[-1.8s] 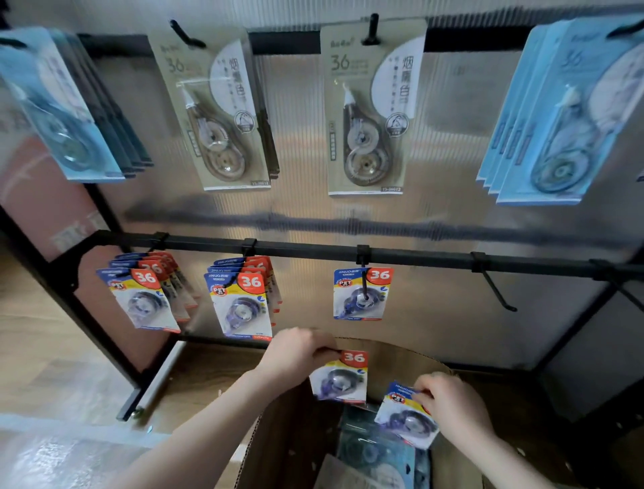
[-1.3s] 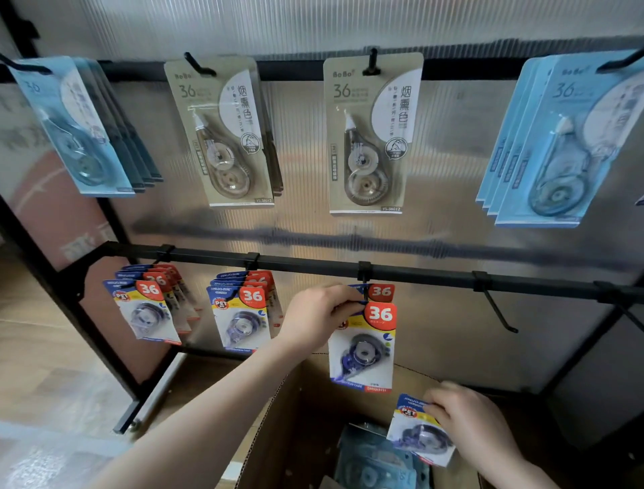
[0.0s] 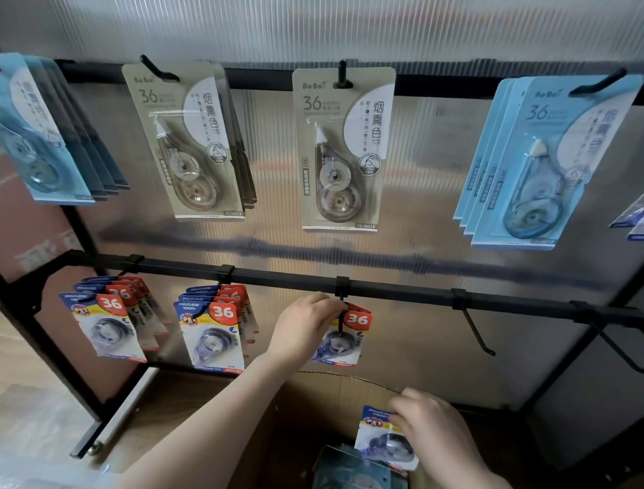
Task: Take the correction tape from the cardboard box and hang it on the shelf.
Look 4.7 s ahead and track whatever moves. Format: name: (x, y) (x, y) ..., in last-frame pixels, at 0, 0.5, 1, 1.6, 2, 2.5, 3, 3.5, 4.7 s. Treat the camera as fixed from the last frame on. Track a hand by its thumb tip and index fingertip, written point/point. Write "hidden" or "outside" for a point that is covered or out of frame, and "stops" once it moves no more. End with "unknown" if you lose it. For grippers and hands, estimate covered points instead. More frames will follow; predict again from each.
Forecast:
blue, red and white correction tape pack: (340, 338) (301, 326) (301, 326) (301, 326) hidden hidden hidden hidden hidden
blue, red and white correction tape pack: (386, 440) (367, 396) (342, 367) (344, 370) (337, 345) stops
left hand: (340, 314)/(344, 304) (301, 330)/(302, 315) (288, 366)/(286, 344) (284, 385)/(285, 365) (284, 397)/(283, 378) (296, 405)/(293, 389) (304, 436)/(297, 411) outside/(308, 451) outside
right hand: (382, 407)/(392, 413) (366, 375)/(365, 369) (330, 323)/(332, 308) (321, 331)/(323, 309) (326, 322)/(329, 300) (369, 342)/(371, 316) (390, 414)/(395, 390) (390, 471)/(393, 435) outside

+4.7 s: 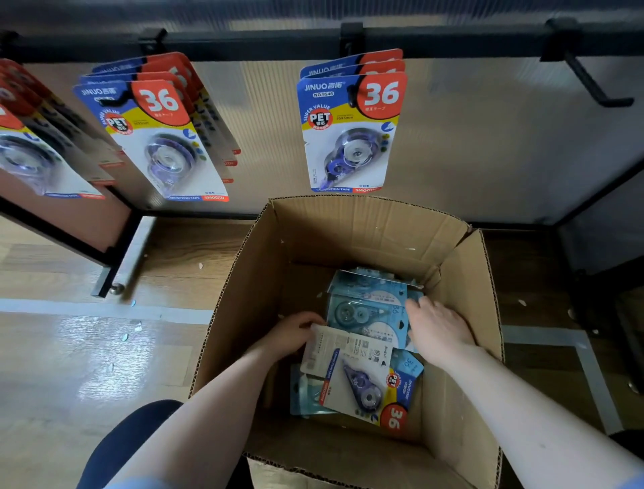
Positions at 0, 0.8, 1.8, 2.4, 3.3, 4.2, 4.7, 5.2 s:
blue, red and white correction tape pack: (368, 391) (368, 395) (377, 369) (375, 348) (389, 345) (394, 296) (395, 217) (351, 157)
light blue correction tape pack: (342, 353) (318, 351) (297, 341) (288, 338) (282, 378) (316, 335) (284, 280) (259, 254)
left hand: (319, 332)/(328, 321) (301, 334)/(318, 323) (298, 320)/(300, 312) (290, 310)/(290, 307) (281, 350)/(290, 328) (301, 338)/(296, 323) (281, 307)/(289, 278) (266, 294)/(277, 256)
right hand: (410, 322)/(406, 300) (405, 396)/(395, 366) (388, 343)/(389, 337) (399, 332)/(394, 320) (404, 314)/(411, 323) (411, 262)/(412, 269) (407, 179)/(408, 192) (359, 95)/(359, 89)

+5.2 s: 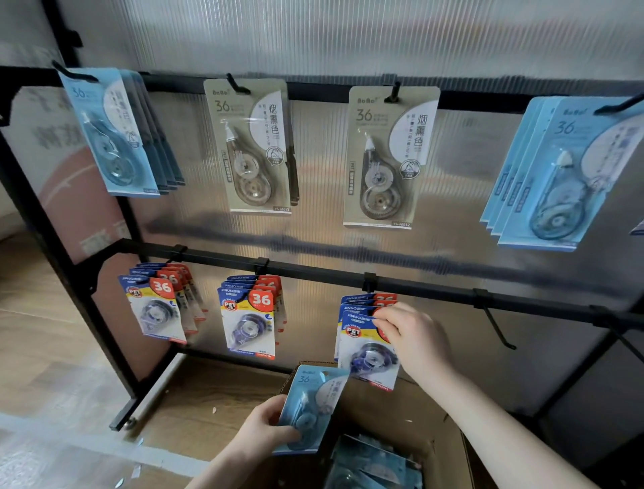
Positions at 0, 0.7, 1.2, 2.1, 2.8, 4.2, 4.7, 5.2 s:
light blue correction tape pack: (312, 408) (313, 415) (341, 412) (503, 396) (498, 390) (484, 341) stops
left hand: (299, 443)/(308, 411) (305, 447)/(309, 414) (333, 443)/(338, 411) (510, 418)/(492, 397) (504, 406)/(490, 388) (420, 400)/(408, 370) (341, 479)/(337, 433) outside/(325, 456)
right hand: (375, 321)/(375, 316) (365, 317)/(363, 301) (414, 342)/(412, 324) (548, 405)/(538, 387) (546, 407)/(536, 387) (499, 408)/(492, 393) (417, 438)/(409, 425) (414, 487)/(411, 466)

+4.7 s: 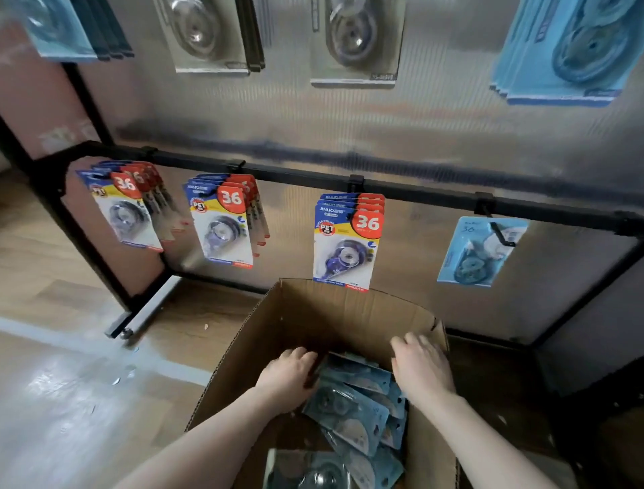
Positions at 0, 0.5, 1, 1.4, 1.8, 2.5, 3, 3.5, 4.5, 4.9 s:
light blue correction tape pack: (354, 374) (354, 374) (354, 374) (351, 378) (333, 376) (338, 403) (345, 434) (329, 445) (403, 322) (475, 282)
light blue correction tape pack: (345, 413) (345, 413) (345, 413) (341, 425) (341, 419) (384, 432) (429, 443) (429, 444) (491, 343) (618, 328)
left hand: (317, 382)/(317, 344) (317, 399)/(309, 369) (332, 360)/(317, 354) (322, 377)/(327, 367) (300, 382)/(304, 358) (338, 394)/(326, 380) (349, 414)/(347, 391) (344, 400)/(353, 393) (424, 275)/(421, 277) (520, 238)/(513, 240)
right hand: (397, 348)/(391, 337) (393, 397)/(393, 380) (385, 417)/(386, 406) (373, 437)/(380, 427) (372, 409)/(372, 401) (409, 391)/(405, 384) (416, 394)/(410, 380) (424, 397)/(416, 388) (511, 301)/(522, 314) (634, 274)/(623, 283)

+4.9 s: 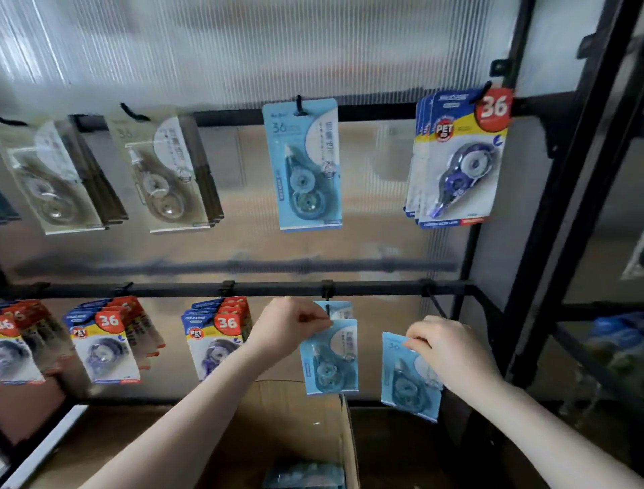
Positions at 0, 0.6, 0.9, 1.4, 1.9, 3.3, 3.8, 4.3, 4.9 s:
light blue correction tape pack: (329, 356) (334, 358) (331, 348) (330, 339) (332, 334) (339, 322) stops
light blue correction tape pack: (412, 376) (449, 356) (451, 363) (441, 354) (437, 343) (426, 335) stops
left hand: (327, 318)/(327, 319) (322, 314)/(329, 313) (321, 312)/(329, 309) (321, 305)/(329, 301) (317, 304)/(320, 298) outside/(225, 462) outside outside outside
right hand: (404, 332)/(405, 339) (459, 321)/(451, 325) (459, 317)/(444, 321) (455, 313)/(446, 321) (431, 291)/(425, 296) (310, 474)/(311, 460) (326, 488)/(327, 465) (324, 473)/(323, 487) (314, 462)/(315, 466)

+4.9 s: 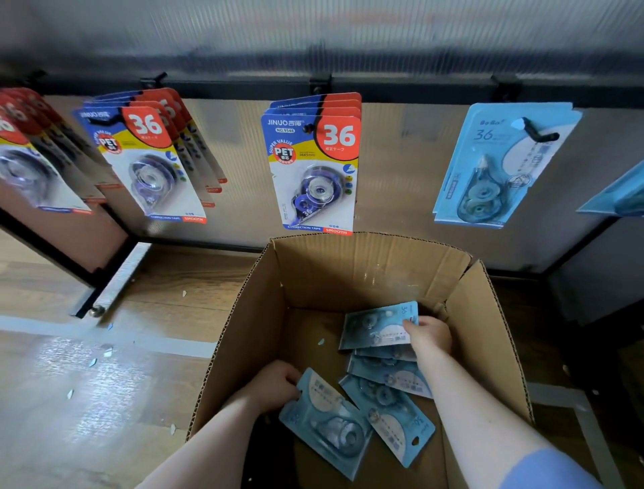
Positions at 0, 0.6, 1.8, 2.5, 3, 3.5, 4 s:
light blue correction tape pack: (327, 422) (321, 372) (572, 197) (553, 211) (547, 222) (566, 196) (538, 177)
light blue correction tape pack: (379, 326) (416, 313) outside outside outside outside outside
left hand: (297, 390)/(307, 388) (311, 328)/(314, 327) (578, 106)/(546, 115) (565, 110)/(545, 119) (559, 118)/(551, 125) (601, 116)/(548, 133) (543, 131)/(526, 132)
right hand: (406, 321)/(405, 324) (431, 286)/(428, 289) outside outside outside outside outside

